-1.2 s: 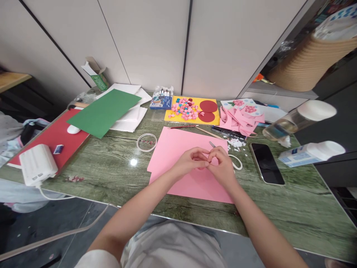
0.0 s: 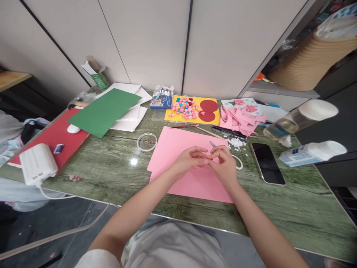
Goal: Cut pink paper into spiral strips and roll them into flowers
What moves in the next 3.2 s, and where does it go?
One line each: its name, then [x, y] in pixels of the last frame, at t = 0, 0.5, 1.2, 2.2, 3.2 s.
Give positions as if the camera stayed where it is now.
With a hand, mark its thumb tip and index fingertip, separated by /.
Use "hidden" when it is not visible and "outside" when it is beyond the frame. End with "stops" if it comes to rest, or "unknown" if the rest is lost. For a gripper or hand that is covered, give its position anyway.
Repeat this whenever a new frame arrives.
right hand: [206, 157]/[208, 160] [205, 160]/[210, 163] [206, 159]/[201, 155] [206, 159]/[206, 159] [205, 159]/[211, 162]

